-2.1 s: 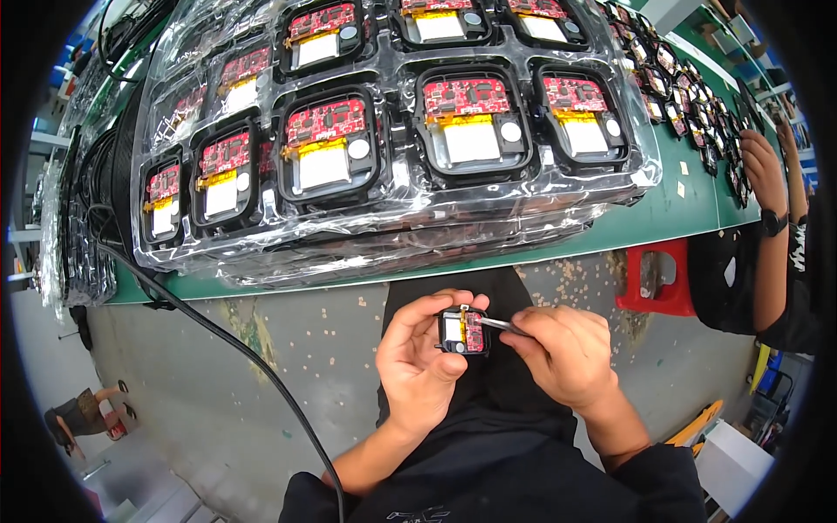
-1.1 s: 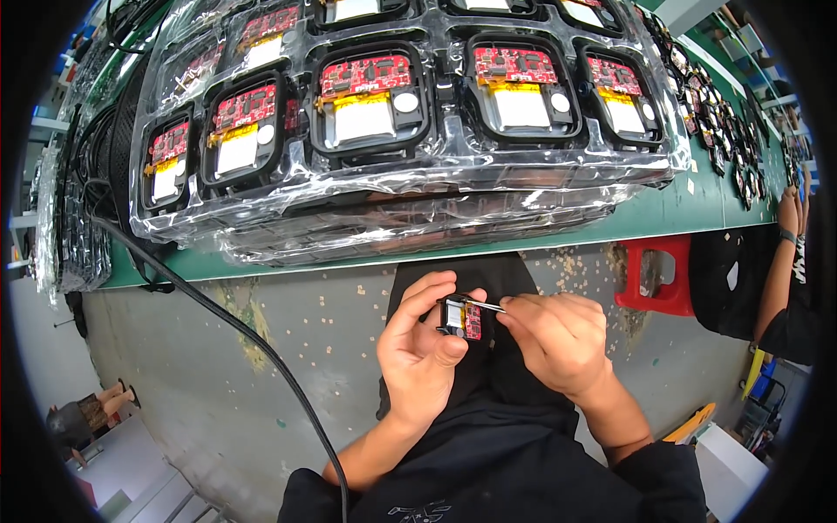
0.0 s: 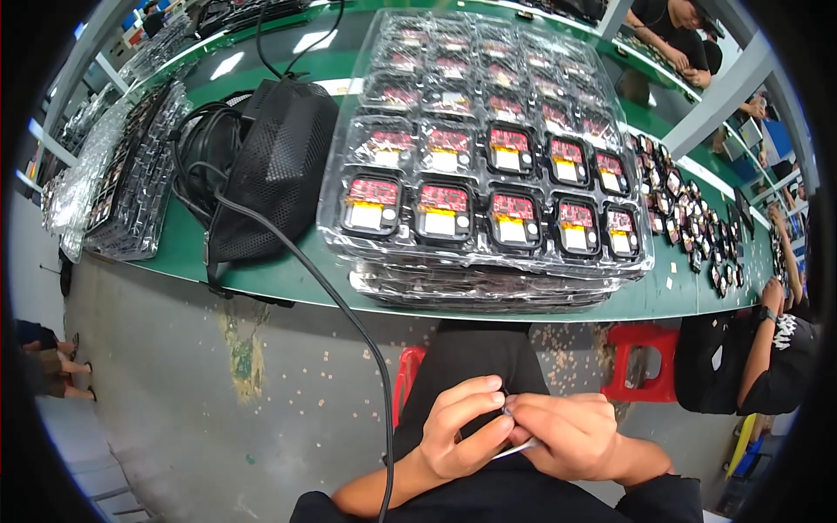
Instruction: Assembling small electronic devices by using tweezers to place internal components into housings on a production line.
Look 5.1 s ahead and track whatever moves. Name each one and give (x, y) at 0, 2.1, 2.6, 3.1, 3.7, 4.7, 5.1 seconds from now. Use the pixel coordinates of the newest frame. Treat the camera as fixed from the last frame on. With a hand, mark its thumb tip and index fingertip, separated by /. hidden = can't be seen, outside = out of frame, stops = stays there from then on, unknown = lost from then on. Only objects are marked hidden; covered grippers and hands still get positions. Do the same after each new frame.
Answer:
metal tweezers: (517, 448) hidden hidden hidden hidden (517, 358) (517, 360)
black housing with red circuit board: (506, 407) (447, 139) stops
black housing with red circuit board: hidden hidden hidden (646, 340) (554, 372) (502, 365) (505, 370)
left hand: (520, 419)/(506, 420) (541, 391)/(553, 378) (538, 375)/(548, 355) (564, 373)/(569, 338) (541, 392)/(558, 347) (506, 391)/(485, 337) (508, 396)/(486, 342)

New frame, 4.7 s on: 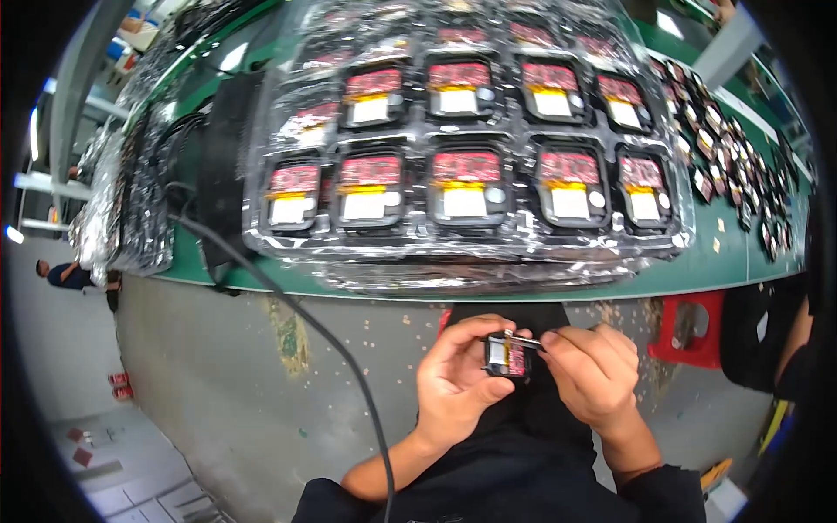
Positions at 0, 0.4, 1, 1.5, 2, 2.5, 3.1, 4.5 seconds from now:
metal tweezers: (530, 343) (531, 345) (534, 345) (653, 360) (689, 299) (707, 251) (696, 193) hidden
black housing with red circuit board: (506, 356) (512, 360) (515, 361) (484, 420) (292, 134) hidden hidden (311, 113)
left hand: (506, 390)/(490, 320) (509, 395)/(493, 325) (517, 395)/(501, 325) (511, 463)/(455, 405) (327, 121)/(305, 113) (388, 187)/(328, 108) (381, 188)/(329, 109) (523, 408)/(526, 337)
right hand: (551, 348)/(550, 332) (551, 353)/(553, 342) (549, 352)/(552, 339) (642, 353)/(659, 343) (680, 305)/(691, 288) (702, 253)/(705, 236) (698, 190)/(704, 173) (517, 413)/(553, 357)

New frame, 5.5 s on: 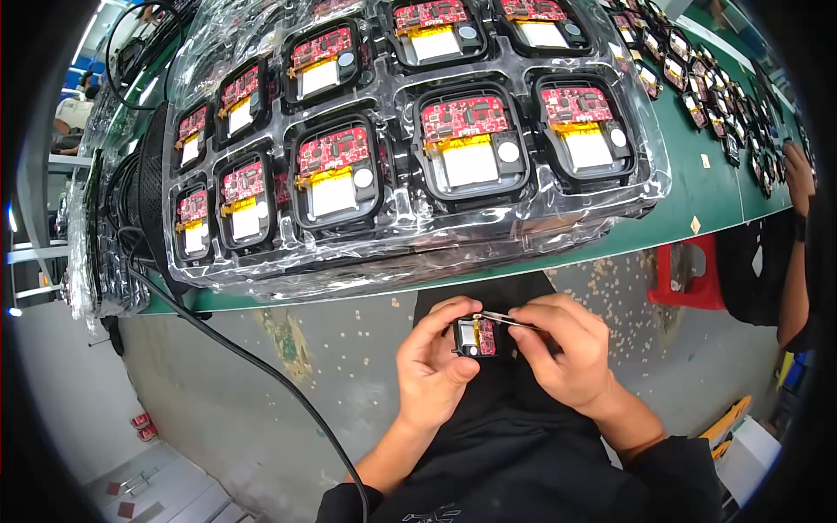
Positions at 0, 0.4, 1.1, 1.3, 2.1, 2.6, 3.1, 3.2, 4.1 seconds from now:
metal tweezers: (507, 320) (496, 320) (496, 319) (499, 318) (613, 196) (660, 129) (689, 151) (691, 153) (681, 143)
black housing with red circuit board: (476, 336) (477, 337) (476, 335) (481, 332) (516, 407) (288, 270) (129, 114) (141, 102) hidden
black housing with red circuit board: hidden hidden hidden hidden (685, 124) (665, 118) (680, 126) stops
left hand: (469, 373)/(463, 300) (471, 367)/(466, 301) (473, 359)/(466, 295) (471, 359)/(467, 299) (477, 487)/(458, 389) outside/(156, 440) (161, 108)/(139, 113) (176, 93)/(156, 93) (182, 100)/(190, 72)
right hand: (512, 338)/(515, 321) (518, 329)/(515, 318) (513, 326)/(513, 314) (522, 331)/(516, 319) (677, 148)/(691, 135) (663, 144)/(676, 131) (688, 149)/(692, 135) (690, 148)/(696, 136) (681, 154)/(688, 143)

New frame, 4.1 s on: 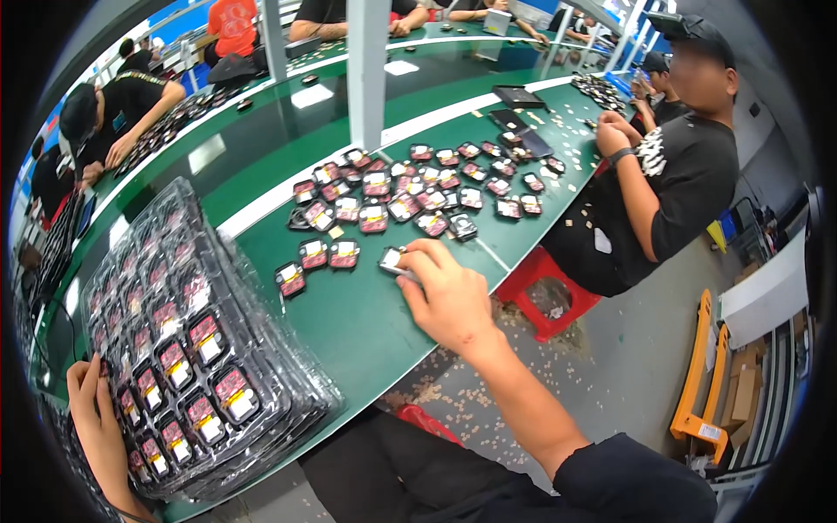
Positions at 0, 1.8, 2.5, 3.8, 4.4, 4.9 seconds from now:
metal tweezers: (402, 272) hidden (367, 471) stops
black housing with red circuit board: (395, 261) (385, 410) (329, 483) (335, 485) stops
left hand: (96, 382)/(91, 359) outside (341, 500)/(322, 462) (350, 500)/(327, 466) (343, 498)/(328, 464) (354, 495)/(326, 464)
right hand: (407, 280)/(407, 267) (402, 416)/(403, 380) (367, 491)/(357, 463) (372, 473)/(362, 465) (372, 471)/(362, 464) (377, 468)/(368, 461)

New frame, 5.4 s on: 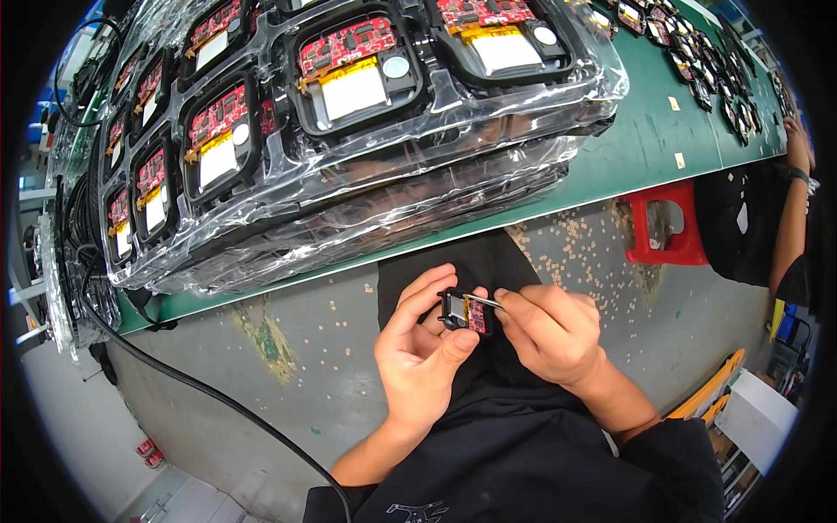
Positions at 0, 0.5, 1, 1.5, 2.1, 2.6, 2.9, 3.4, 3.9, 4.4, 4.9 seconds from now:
metal tweezers: (487, 301) (470, 307) (521, 296) (601, 52) hidden hidden hidden hidden hidden (496, 284) (467, 295)
black housing with red circuit board: (467, 312) (451, 325) (459, 346) (421, 428) (181, 30) (171, 27) stops
black housing with red circuit board: hidden hidden (595, 25) (595, 25) (615, 61) (609, 60) (621, 78) (611, 244) (495, 297) (443, 311) (438, 317)
left hand: (475, 336)/(451, 275) (466, 353)/(436, 288) (477, 387)/(443, 315) (488, 459)/(389, 397) (217, 25)/(202, 36) (276, 53)/(177, 19) unknown
right hand: (504, 308)/(506, 294) (492, 314)/(490, 299) (532, 291)/(538, 277) (594, 65)/(609, 40) (616, 77)/(629, 61) (614, 76)/(624, 60) (616, 81)/(629, 73) (607, 267)/(627, 227) (509, 355)/(529, 281) (497, 310)/(499, 279) (485, 306)/(488, 291)

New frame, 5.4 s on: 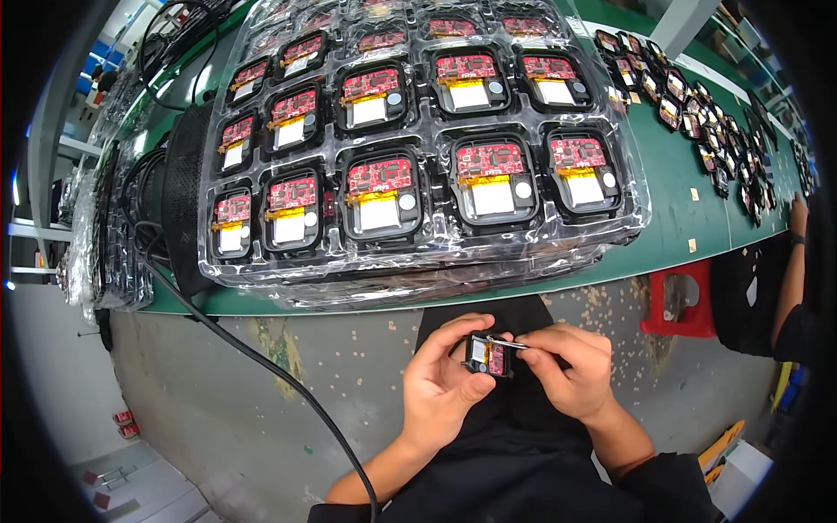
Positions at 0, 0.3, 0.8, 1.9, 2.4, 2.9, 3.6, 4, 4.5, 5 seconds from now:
metal tweezers: (511, 344) (510, 341) (506, 342) hidden (672, 187) (673, 193) hidden hidden hidden hidden
black housing with red circuit board: (489, 356) (486, 354) (483, 354) (487, 396) (328, 39) (386, 34) stops
black housing with red circuit board: hidden hidden hidden hidden hidden hidden hidden hidden (654, 219) (568, 351)
left hand: (487, 384)/(475, 317) (492, 382)/(476, 321) (490, 379)/(476, 322) (499, 433)/(479, 362) (360, 43)/(325, 14) (411, 60)/(392, 36) (456, 52)/(404, 34) (658, 354)/(678, 323) (573, 437)/(588, 437) (570, 383)/(568, 314)
right hand: (522, 353)/(527, 342) (525, 348)/(529, 339) (523, 347)/(527, 340) (628, 322)/(631, 307) (671, 183)/(673, 183) (667, 186)/(674, 188) (614, 175)/(621, 148) (636, 201)/(650, 187) (646, 221)/(656, 205) (554, 380)/(577, 351)

